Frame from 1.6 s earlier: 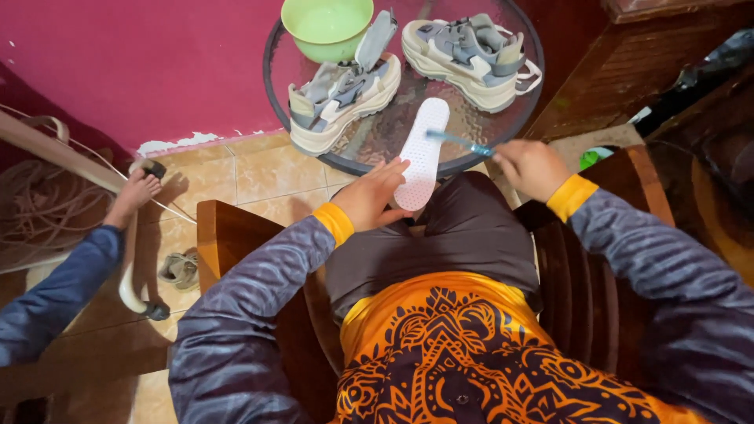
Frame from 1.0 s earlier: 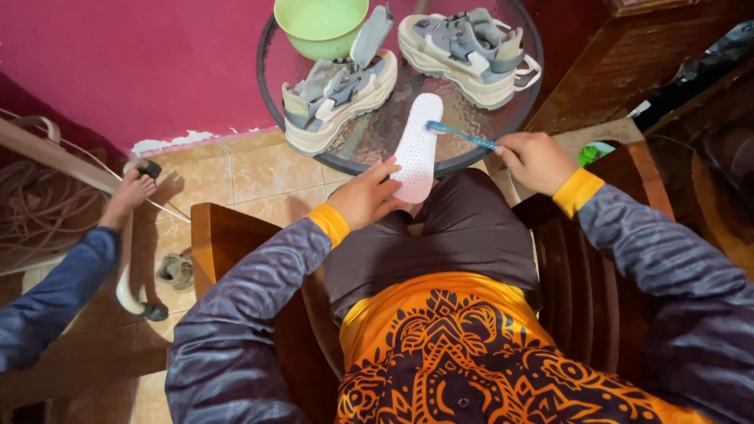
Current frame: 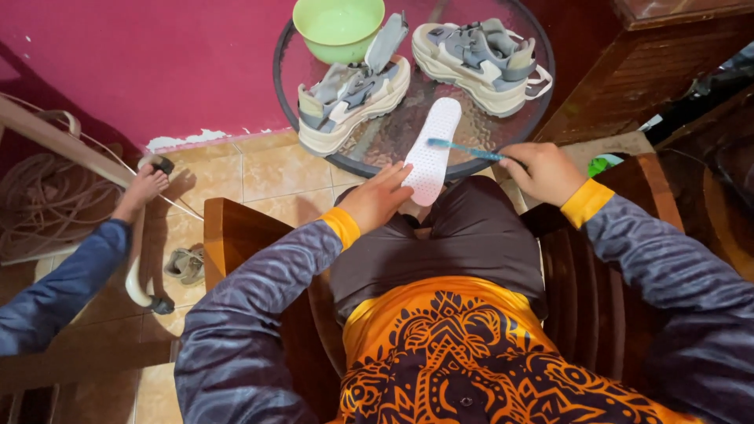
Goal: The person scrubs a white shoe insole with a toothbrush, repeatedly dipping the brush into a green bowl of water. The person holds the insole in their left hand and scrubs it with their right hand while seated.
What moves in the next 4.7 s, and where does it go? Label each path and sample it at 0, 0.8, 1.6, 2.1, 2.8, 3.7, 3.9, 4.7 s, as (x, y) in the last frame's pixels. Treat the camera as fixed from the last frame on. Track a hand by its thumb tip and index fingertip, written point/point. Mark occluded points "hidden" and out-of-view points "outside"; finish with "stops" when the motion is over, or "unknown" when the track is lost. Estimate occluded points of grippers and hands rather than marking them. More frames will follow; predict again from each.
white perforated insole: (432, 151) (431, 150) (430, 147) (431, 146) (430, 132) stops
blue toothbrush: (467, 150) (472, 145) (451, 157) (444, 167) (446, 162) (437, 177) (433, 178) (449, 175)
left hand: (405, 200)/(412, 191) (404, 196)/(414, 189) (407, 195)/(411, 188) (406, 195)/(410, 189) (393, 182)/(398, 168) (396, 188)/(398, 165) stops
right hand: (502, 166)/(495, 160) (504, 161)/(499, 159) (488, 171)/(481, 163) (488, 175)/(477, 168) (486, 174)/(478, 163) (479, 184)/(472, 176) (477, 189)/(469, 180) (491, 189)/(487, 183)

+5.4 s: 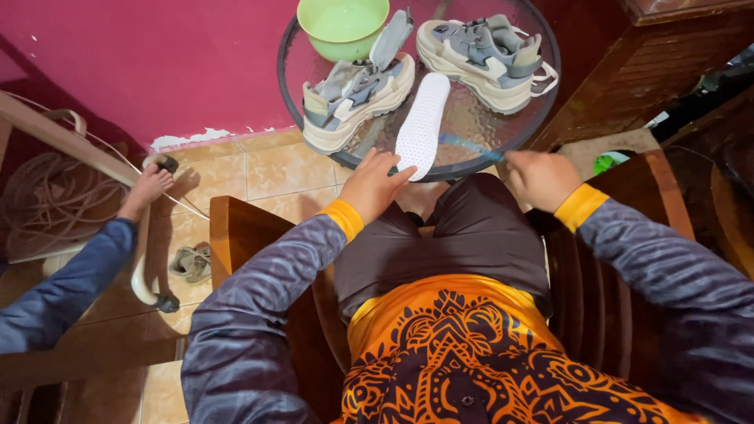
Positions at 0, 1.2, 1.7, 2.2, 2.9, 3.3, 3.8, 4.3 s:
white perforated insole: (422, 126) (430, 158) (431, 162) (432, 158) (433, 161) (435, 149) (433, 158) (431, 158)
blue toothbrush: (471, 146) (456, 146) (449, 157) (460, 124) (455, 129) (484, 102) (484, 119) (466, 155)
left hand: (406, 182)/(413, 166) (418, 212)/(429, 189) (424, 205)/(431, 185) (423, 208)/(431, 182) (420, 215)/(431, 184) (422, 215)/(433, 183) (421, 218)/(433, 182) (419, 221)/(433, 181)
right hand: (509, 172)/(506, 167) (493, 166)/(479, 151) (493, 165)/(478, 152) (498, 148)/(483, 134) (500, 144)/(483, 127) (516, 136)/(506, 116) (514, 146)/(504, 128) (506, 167)/(502, 154)

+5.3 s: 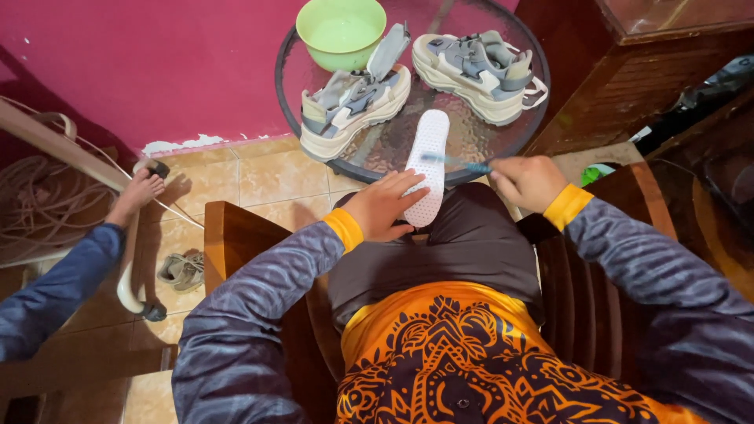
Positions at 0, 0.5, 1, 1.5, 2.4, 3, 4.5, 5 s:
blue toothbrush: (457, 164) (453, 154) (461, 129) (455, 113) (454, 131) (472, 125) (476, 155) (475, 155)
left hand: (411, 230)/(429, 189) (415, 228)/(428, 190) (415, 210)/(428, 190) (416, 215)/(427, 190) (416, 220)/(428, 191) stops
right hand: (496, 175)/(491, 166) (490, 171)/(483, 161) (498, 157)/(480, 140) (488, 137)/(468, 124) (492, 144)/(473, 133) (508, 152)/(490, 137) (514, 172)/(497, 162) (510, 172)/(492, 163)

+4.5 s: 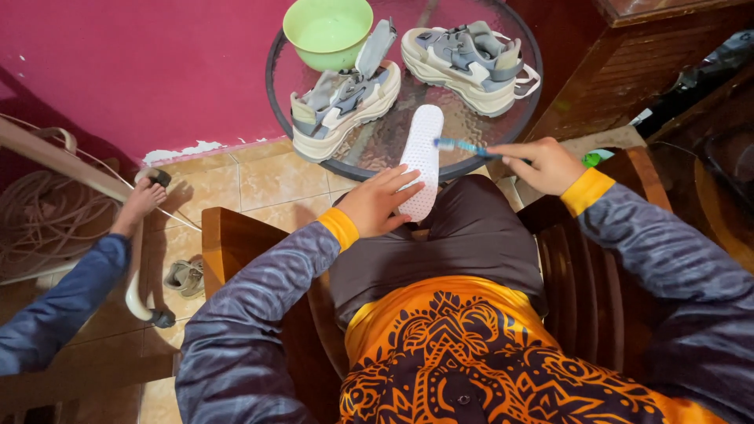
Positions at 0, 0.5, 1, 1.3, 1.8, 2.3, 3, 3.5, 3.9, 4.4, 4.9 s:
blue toothbrush: (469, 147) (468, 147) (469, 165) (468, 166) (471, 176) (470, 154) (453, 131) (428, 158) (437, 133) (445, 119) (463, 123)
right hand: (508, 163)/(491, 153) (504, 163)/(485, 155) (507, 173)/(490, 165) (506, 173)/(490, 164) (506, 173)/(491, 165) (505, 168)/(491, 158) (483, 152)/(469, 140) (469, 159)/(451, 153) (475, 141)/(457, 134) (483, 129)/(467, 118) (487, 144)/(477, 127)

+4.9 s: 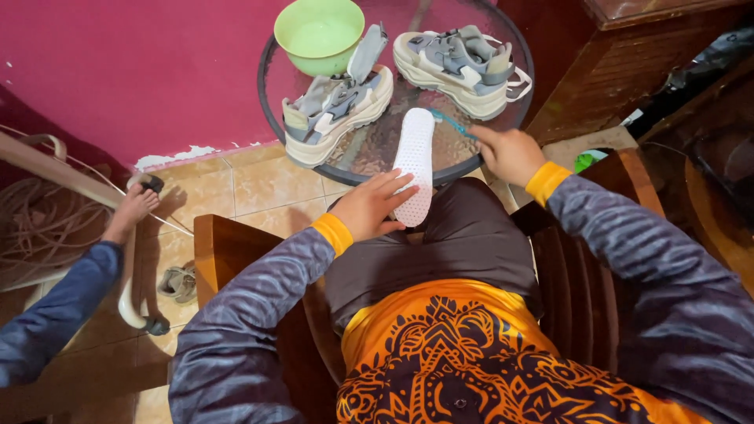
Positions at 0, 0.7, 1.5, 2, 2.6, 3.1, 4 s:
blue toothbrush: (456, 125) (446, 152) (432, 171) (446, 158) stops
right hand: (481, 145)/(471, 128) (480, 173)/(466, 158) (477, 180)/(456, 167) (478, 170)/(472, 164) (483, 172)/(483, 171) (479, 175)/(478, 172) (478, 172)/(488, 173)

